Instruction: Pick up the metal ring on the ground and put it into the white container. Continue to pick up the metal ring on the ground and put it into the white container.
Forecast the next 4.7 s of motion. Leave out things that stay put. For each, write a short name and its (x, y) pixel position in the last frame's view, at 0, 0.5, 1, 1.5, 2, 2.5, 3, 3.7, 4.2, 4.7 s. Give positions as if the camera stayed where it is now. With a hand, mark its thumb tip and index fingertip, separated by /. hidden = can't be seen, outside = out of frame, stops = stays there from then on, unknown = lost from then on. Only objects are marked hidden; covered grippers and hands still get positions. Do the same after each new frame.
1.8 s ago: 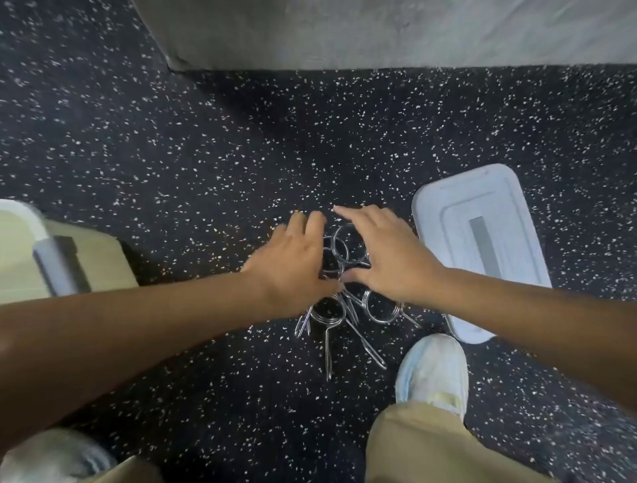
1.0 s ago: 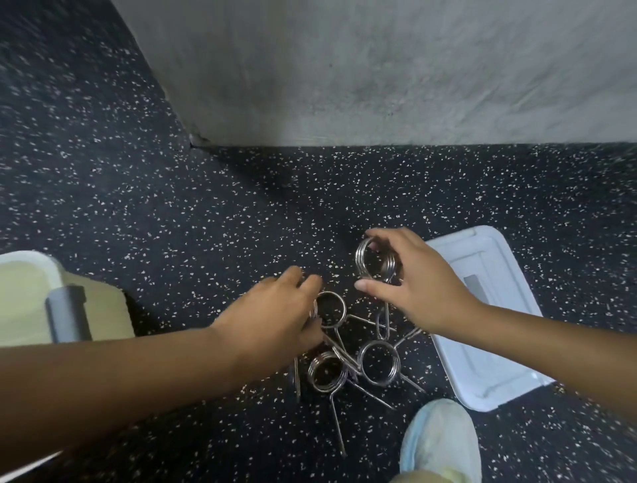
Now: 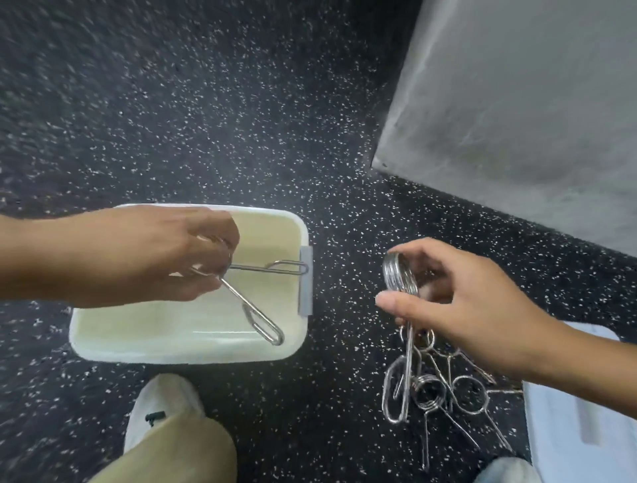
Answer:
metal spring ring clip: (216, 262) (188, 266) (186, 288) (182, 280) (196, 278) stops
metal spring ring clip: (400, 277) (245, 229) (245, 268) (246, 271) (251, 272) stops
metal spring ring clip: (416, 338) (416, 338) (416, 338) (416, 338) (416, 338) (416, 338) (416, 338) (402, 353) (382, 342) (361, 325)
metal spring ring clip: (444, 342) (444, 342) (444, 342) (444, 342) (444, 342) (444, 342) (444, 342) (438, 340) (469, 335) (455, 321)
left hand: (221, 289)/(205, 288) (184, 270)/(187, 274) (181, 267)/(174, 279) (175, 266)/(187, 274) (207, 283)/(201, 272) (360, 326)/(355, 303) (422, 366)/(436, 340) (412, 363)/(421, 333) (390, 336)/(383, 325) (386, 333)/(348, 338)
right hand: (384, 303)/(383, 265) (238, 208)/(242, 223) (244, 271)/(248, 270) (261, 277)/(256, 255) (255, 280)/(242, 261) (458, 312)/(446, 305) (473, 362)/(463, 339) (443, 357)/(440, 322) (461, 350)/(461, 310) (446, 337)/(431, 296)

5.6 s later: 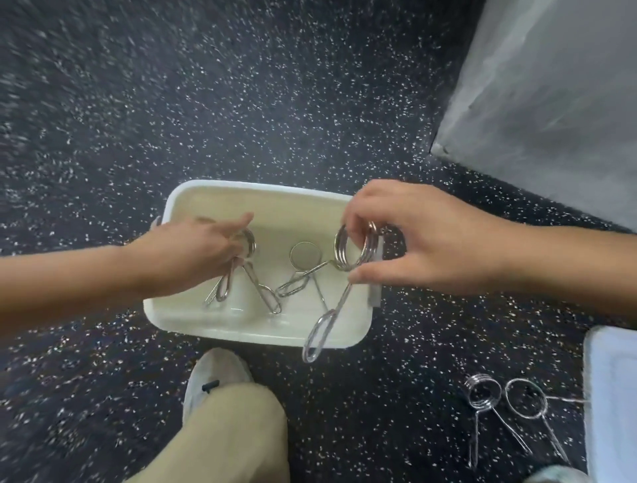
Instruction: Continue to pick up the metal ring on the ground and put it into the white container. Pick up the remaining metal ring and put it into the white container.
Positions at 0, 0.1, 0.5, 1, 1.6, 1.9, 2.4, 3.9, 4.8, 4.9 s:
metal spring ring clip: (355, 246) (335, 254) (301, 245) (304, 254) stops
metal spring ring clip: (483, 392) (483, 392) (483, 392) (483, 392) (483, 392) (483, 392) (483, 392) (482, 295) (257, 225) (250, 235)
metal spring ring clip: (526, 398) (526, 398) (526, 398) (526, 398) (526, 398) (526, 398) (526, 398) (561, 336) (392, 210) (361, 208)
left hand: (241, 255)/(237, 251) (241, 258)/(239, 257) (222, 251)/(233, 255) (220, 252)/(239, 251) (338, 270)/(313, 267) (443, 310)/(412, 295) (494, 392)/(496, 368) (452, 286)/(448, 295) (231, 211)/(244, 221) (225, 222)/(238, 230)
right hand: (344, 282)/(357, 252) (333, 288)/(337, 266) (317, 258)/(319, 249) (332, 241)/(320, 252) (385, 239)/(379, 240) (517, 330)/(511, 321) (562, 386)/(552, 366) (563, 295)/(510, 317) (382, 179)/(378, 198) (346, 176)/(342, 198)

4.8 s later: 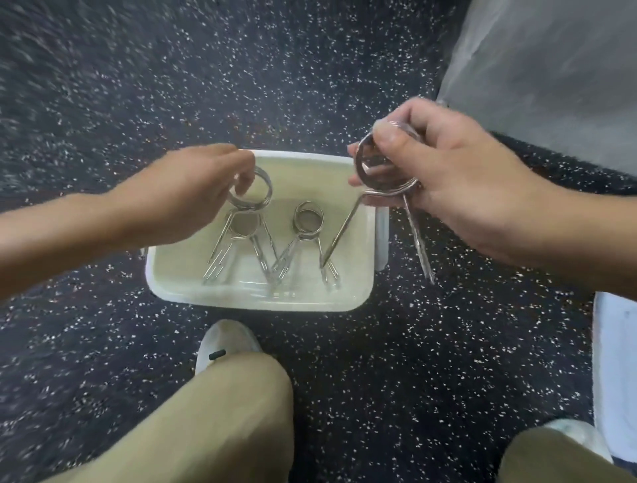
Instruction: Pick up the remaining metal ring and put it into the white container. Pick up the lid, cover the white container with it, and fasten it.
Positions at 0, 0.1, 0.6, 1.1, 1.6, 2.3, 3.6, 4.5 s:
metal spring ring clip: (250, 188) (245, 201) (241, 219) (263, 216) (263, 216) (263, 216) (263, 216) hidden
metal spring ring clip: (387, 159) (354, 160) (299, 214) (293, 225) (300, 225) (300, 225) (300, 225) hidden
white plastic container: (264, 232) (264, 232) (264, 232) (264, 232) (267, 231) (355, 264) (463, 304) (463, 311)
white lid with gray handle: (617, 373) (617, 373) (617, 373) (617, 373) (617, 373) (617, 373) outside (482, 275)
left hand: (224, 178)/(238, 188) (220, 192)/(234, 199) (220, 208)/(231, 205) (231, 197)/(230, 188) (183, 206)/(160, 185) (273, 231)/(282, 216) (398, 252)/(388, 241) (355, 214)/(358, 232)
right hand: (375, 128)/(373, 149) (337, 127)/(335, 153) (300, 197)/(295, 208) (313, 219)/(303, 222) (386, 217)/(364, 215) (537, 268)/(520, 253) outside (529, 298)/(542, 287)

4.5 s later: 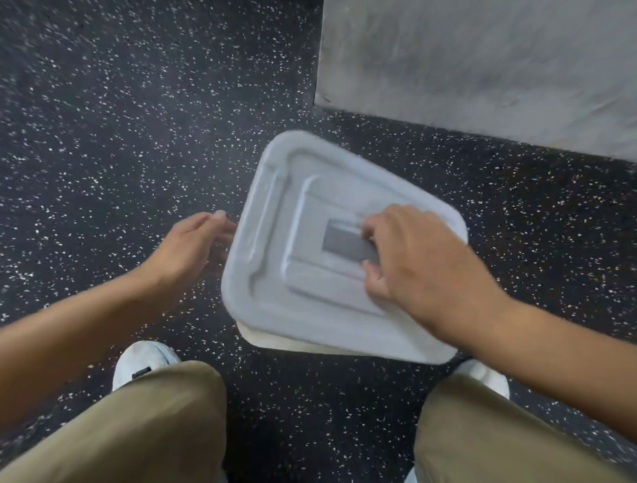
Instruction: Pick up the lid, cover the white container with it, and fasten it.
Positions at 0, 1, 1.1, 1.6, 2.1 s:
white plastic container: (299, 341) (299, 341) (299, 341) (343, 274) (345, 260)
white lid with gray handle: (348, 249) (341, 274) (342, 273) (347, 258) (345, 236)
left hand: (227, 215)/(240, 231) (265, 254)/(248, 255) (261, 253)/(242, 254) (258, 209)/(232, 235) (280, 181)/(261, 204)
right hand: (372, 261)/(378, 250) (439, 247)/(438, 265) (435, 260)/(427, 275) (432, 242)/(443, 241) (408, 193)/(404, 202)

